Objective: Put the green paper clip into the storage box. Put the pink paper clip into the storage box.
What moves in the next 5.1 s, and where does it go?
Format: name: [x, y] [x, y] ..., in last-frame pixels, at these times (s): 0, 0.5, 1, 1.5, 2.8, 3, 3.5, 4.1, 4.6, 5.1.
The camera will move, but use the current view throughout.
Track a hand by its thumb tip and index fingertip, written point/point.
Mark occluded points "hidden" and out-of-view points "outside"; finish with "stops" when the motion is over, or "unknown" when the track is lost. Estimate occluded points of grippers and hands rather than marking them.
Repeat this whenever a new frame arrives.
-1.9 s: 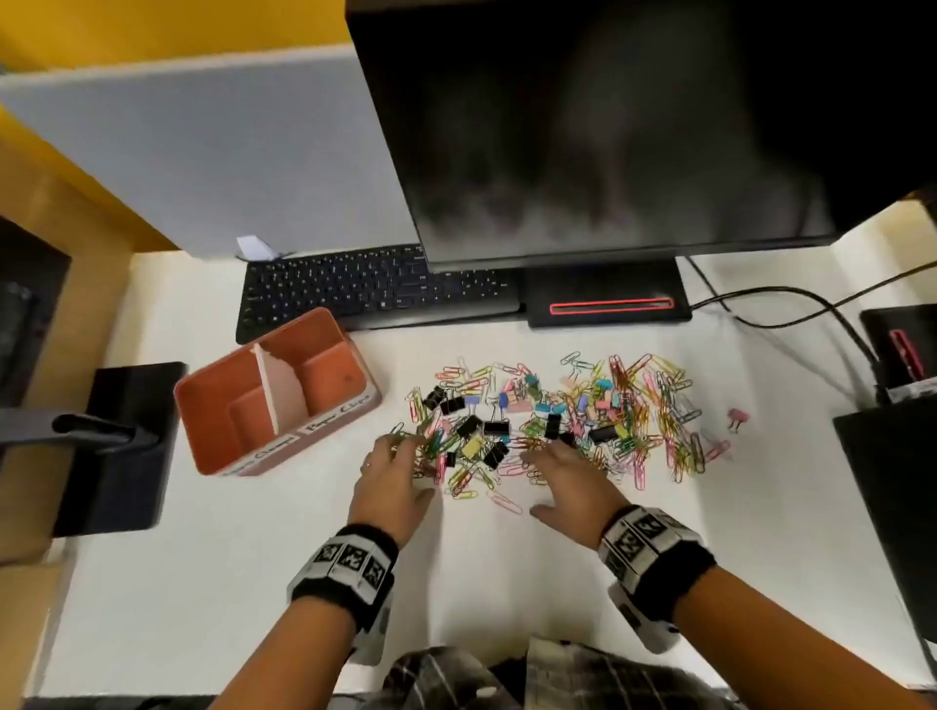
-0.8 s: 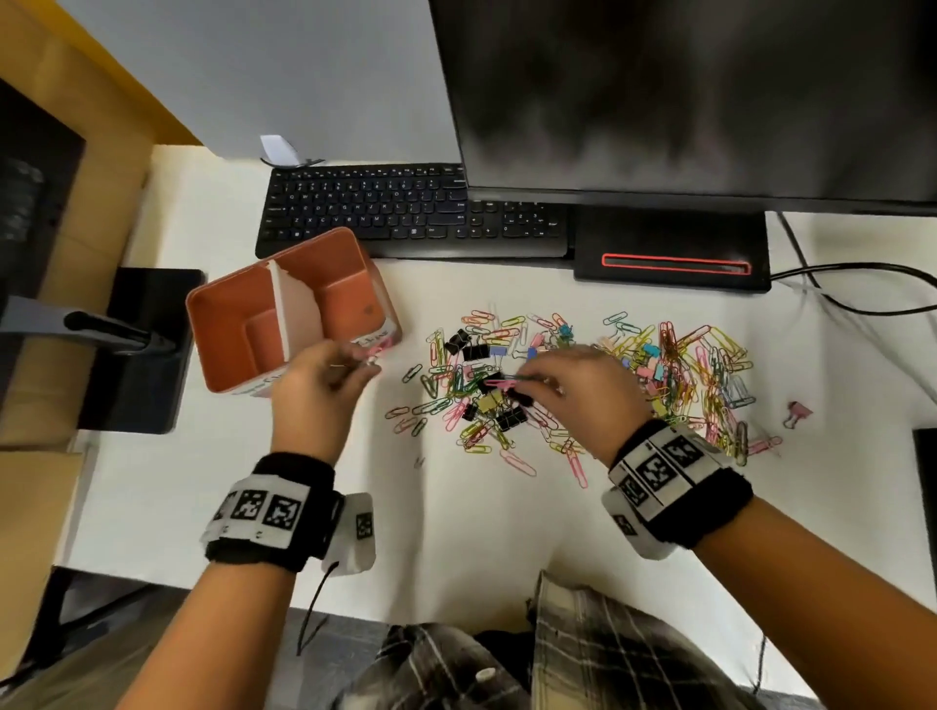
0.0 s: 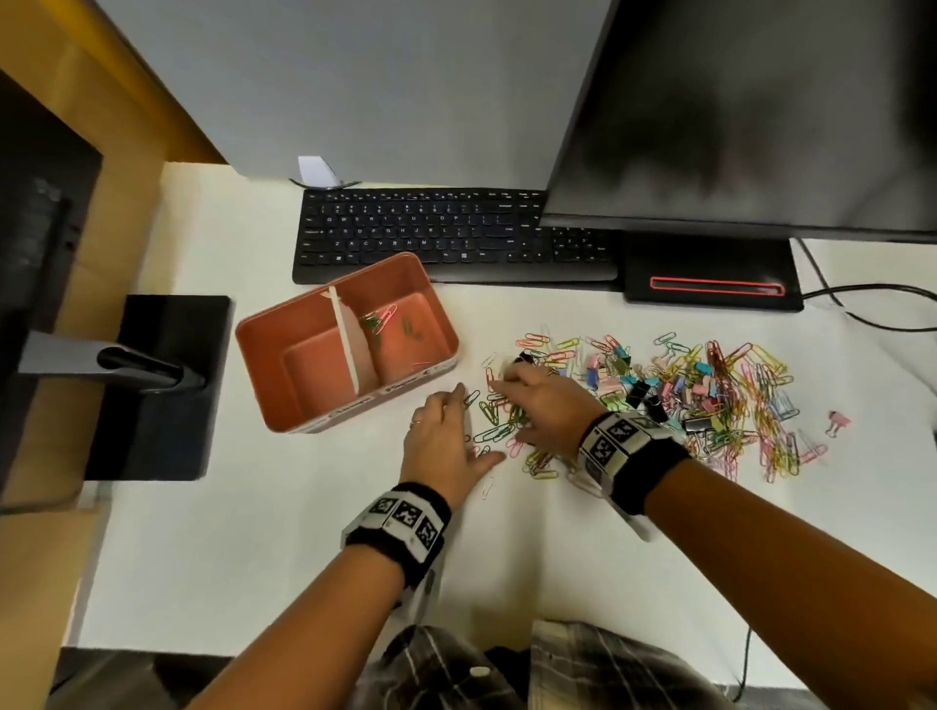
green paper clip: [489, 413] [492, 410] [427, 368] hidden hidden hidden hidden hidden hidden hidden
pink paper clip: hidden [515, 421] [457, 347] [400, 333] [400, 333] [400, 333] hidden hidden hidden hidden
pink paper clip: hidden hidden hidden hidden [515, 415] [512, 395] hidden hidden hidden hidden
pink paper clip: hidden hidden hidden hidden [505, 443] [505, 443] [505, 443] [457, 447] [469, 436] hidden
pink paper clip: hidden hidden hidden hidden hidden hidden [500, 453] [512, 438] [525, 439] [581, 317]
left hand: [504, 454]/[463, 387] [478, 418]/[481, 416] [424, 379]/[421, 378] [464, 446]/[446, 390] [474, 426]/[479, 418] [471, 423]/[478, 415] [408, 376]/[393, 342] [455, 452]/[452, 444] [465, 441]/[466, 439] [526, 380]/[525, 389]
right hand: [519, 434]/[494, 383] [521, 411]/[527, 414] [456, 353]/[461, 350] [482, 344]/[478, 325] [523, 414]/[521, 415] [518, 393]/[517, 394] [429, 333]/[428, 305] [522, 433]/[509, 429] [530, 433]/[520, 432] [579, 322]/[574, 320]

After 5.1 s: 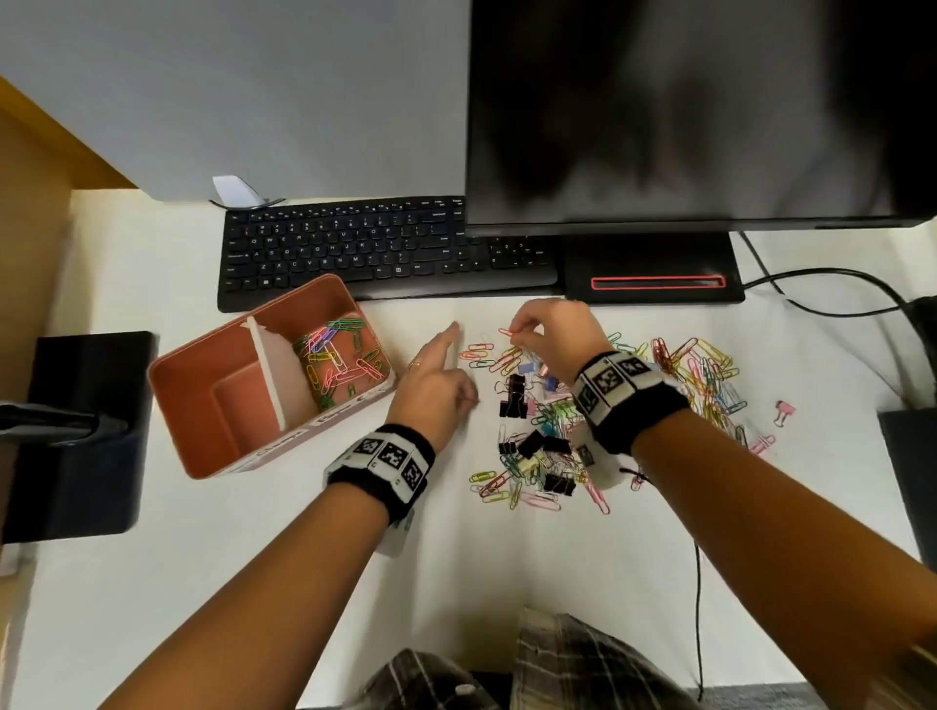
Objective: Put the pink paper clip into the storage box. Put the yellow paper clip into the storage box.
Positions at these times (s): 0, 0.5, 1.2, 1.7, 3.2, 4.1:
yellow paper clip: hidden hidden [458, 400] [458, 400] [458, 400] [312, 345]
left hand: [469, 396]/[468, 405] [472, 385]/[476, 389] [418, 380]/[422, 373] [411, 414]/[397, 376] [459, 464]/[459, 460] [308, 352]/[300, 339]
right hand: [515, 333]/[512, 331] [505, 380]/[500, 377] [449, 342]/[445, 335] [434, 380]/[435, 366] [520, 460]/[518, 453] [360, 366]/[356, 353]

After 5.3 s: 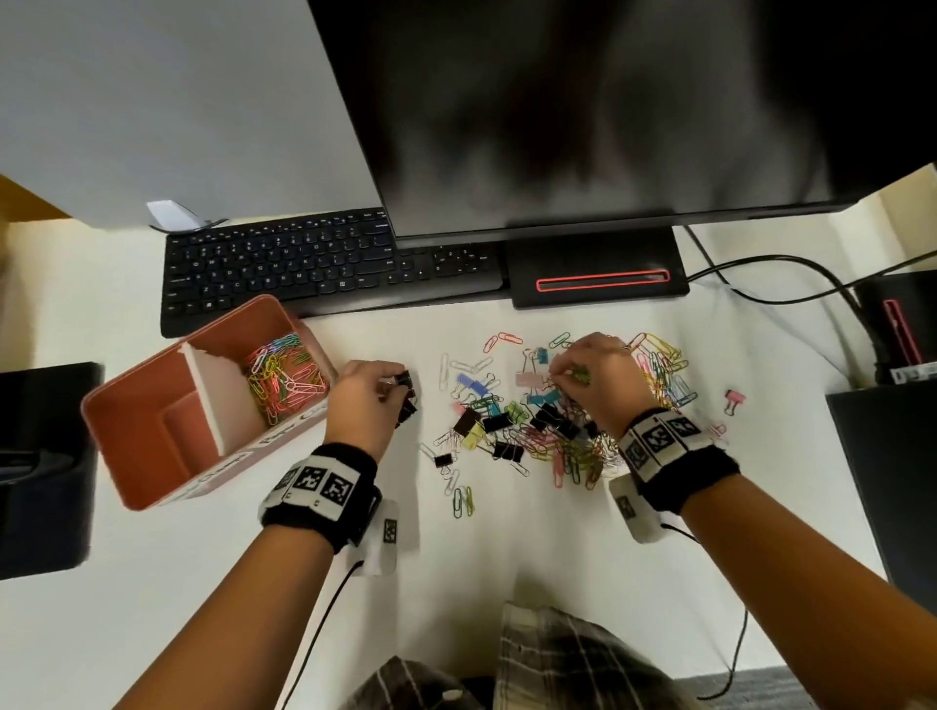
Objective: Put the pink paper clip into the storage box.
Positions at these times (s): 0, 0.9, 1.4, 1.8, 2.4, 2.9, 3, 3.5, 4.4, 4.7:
black binder clip: [403, 381] [418, 370] stops
left hand: [399, 383]/[400, 365] [410, 412]/[398, 394] [400, 420]/[393, 398] [385, 425]/[393, 420] [438, 368]/[445, 370] [431, 374]/[441, 373] [429, 378]/[434, 380] [448, 442]/[443, 428] [434, 443]/[424, 433] [425, 448]/[423, 436]
right hand: [557, 374]/[555, 372] [502, 349]/[496, 351] [491, 367]/[477, 366] [493, 371]/[489, 367] [494, 358]/[491, 345] [495, 354]/[494, 353] [511, 342]/[506, 337] [521, 380]/[518, 383] [499, 376]/[490, 376] [489, 403]/[483, 394]

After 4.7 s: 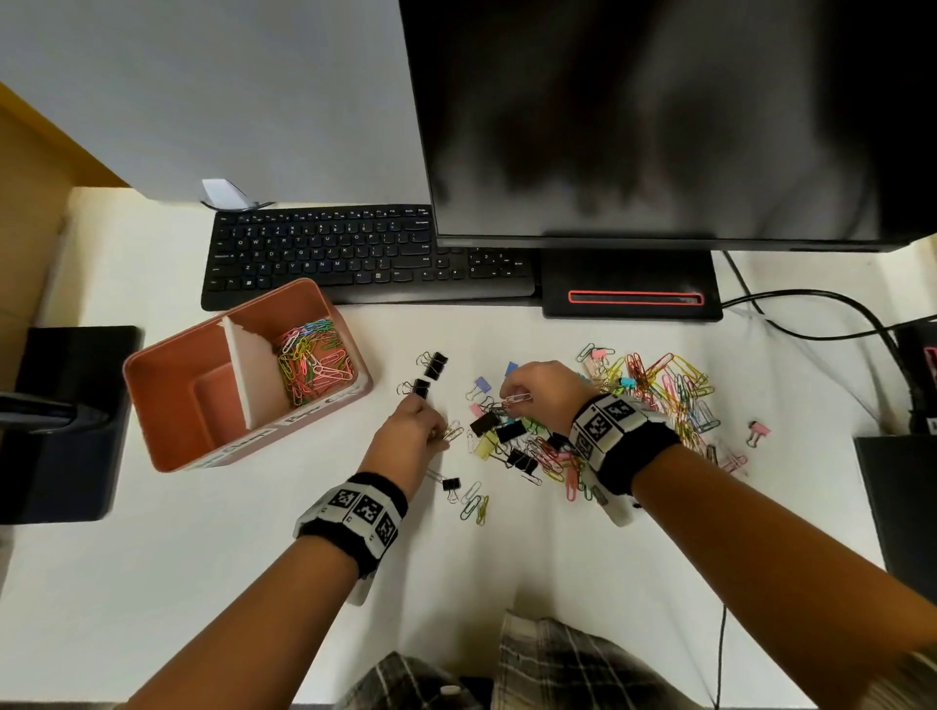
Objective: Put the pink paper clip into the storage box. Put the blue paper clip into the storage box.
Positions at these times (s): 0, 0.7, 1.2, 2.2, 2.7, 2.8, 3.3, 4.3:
bunch of black binder clips: hidden [473, 439] [473, 439] [508, 443] [457, 422] [429, 404] [385, 414] [385, 414]
black binder clip: hidden [519, 468] [519, 468] [519, 468] [543, 434] [546, 412] [537, 405] [520, 390]
left hand: [442, 445]/[441, 432] [441, 431]/[443, 431] [373, 384]/[368, 383] [491, 468]/[507, 430] [461, 450]/[456, 421] [438, 432]/[428, 408] [456, 462]/[451, 443] [463, 428]/[472, 421]
right hand: [510, 407]/[504, 398] [505, 413]/[497, 414] [439, 357]/[432, 358] [530, 498]/[535, 431] [541, 446]/[538, 422] [545, 425]/[544, 401] [515, 425]/[496, 408] [528, 399]/[527, 404]

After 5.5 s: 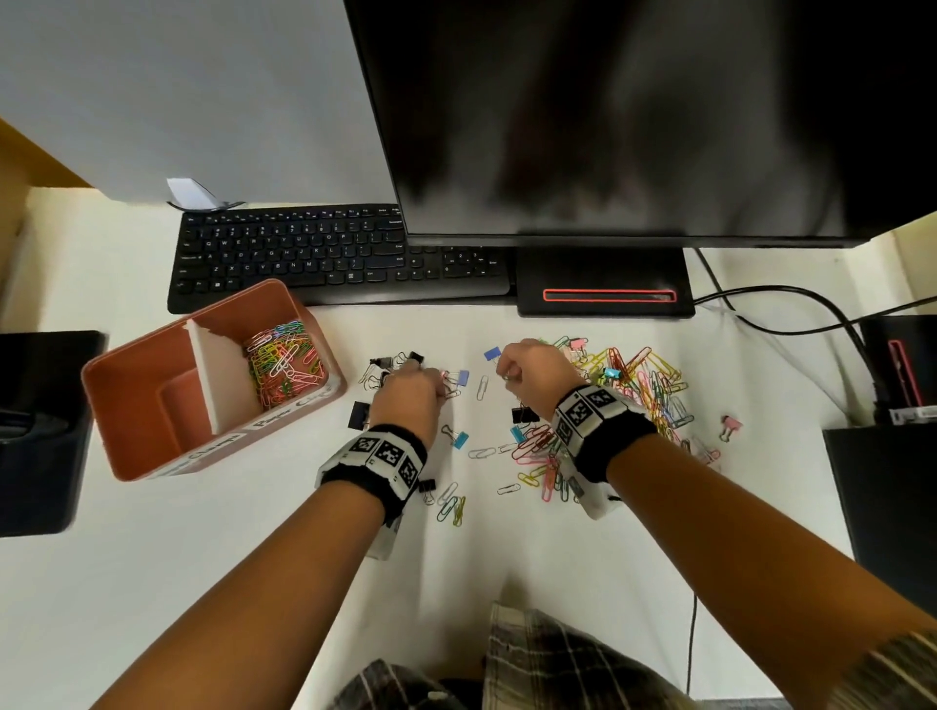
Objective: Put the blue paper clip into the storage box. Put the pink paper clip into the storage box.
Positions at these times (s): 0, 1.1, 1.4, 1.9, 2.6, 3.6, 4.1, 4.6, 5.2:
left hand: [437, 392]/[440, 396] [456, 381]/[457, 383] [447, 381]/[447, 386] [415, 473]/[412, 474] [452, 533]/[448, 532] [447, 492]/[451, 482] [423, 494]/[431, 493] [276, 385]/[276, 374] [341, 463]/[367, 449]
right hand: [512, 377]/[501, 367] [508, 435]/[493, 415] [518, 484]/[496, 442] [500, 474]/[499, 473] [505, 487]/[500, 486] [486, 463]/[484, 454] [471, 495]/[468, 489] [406, 452]/[413, 450] [423, 430]/[412, 418]

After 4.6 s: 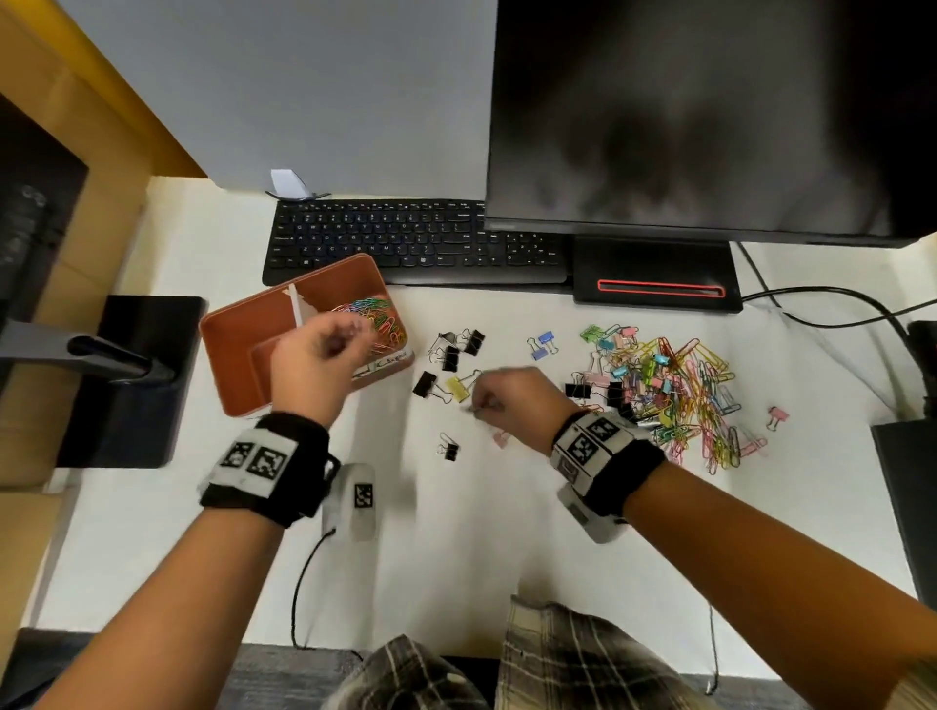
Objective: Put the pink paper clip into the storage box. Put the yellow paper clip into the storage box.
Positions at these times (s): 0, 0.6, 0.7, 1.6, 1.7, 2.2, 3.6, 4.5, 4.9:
pink paper clip: hidden hidden hidden hidden hidden [589, 428] [373, 292] hidden hidden
left hand: [373, 337]/[374, 327] [415, 418]/[439, 408] [429, 438]/[453, 430] [527, 419]/[527, 419] [559, 436]/[554, 432] [561, 423]/[559, 413] [344, 286]/[347, 289] [622, 471]/[596, 419] [622, 462]/[618, 433]
right hand: [476, 411]/[481, 410] [493, 391]/[482, 380] [546, 438]/[539, 422] [614, 465]/[613, 410] [607, 464]/[599, 407] [601, 431]/[595, 416] [367, 300]/[362, 288] [655, 488]/[655, 430] [655, 474]/[646, 433]

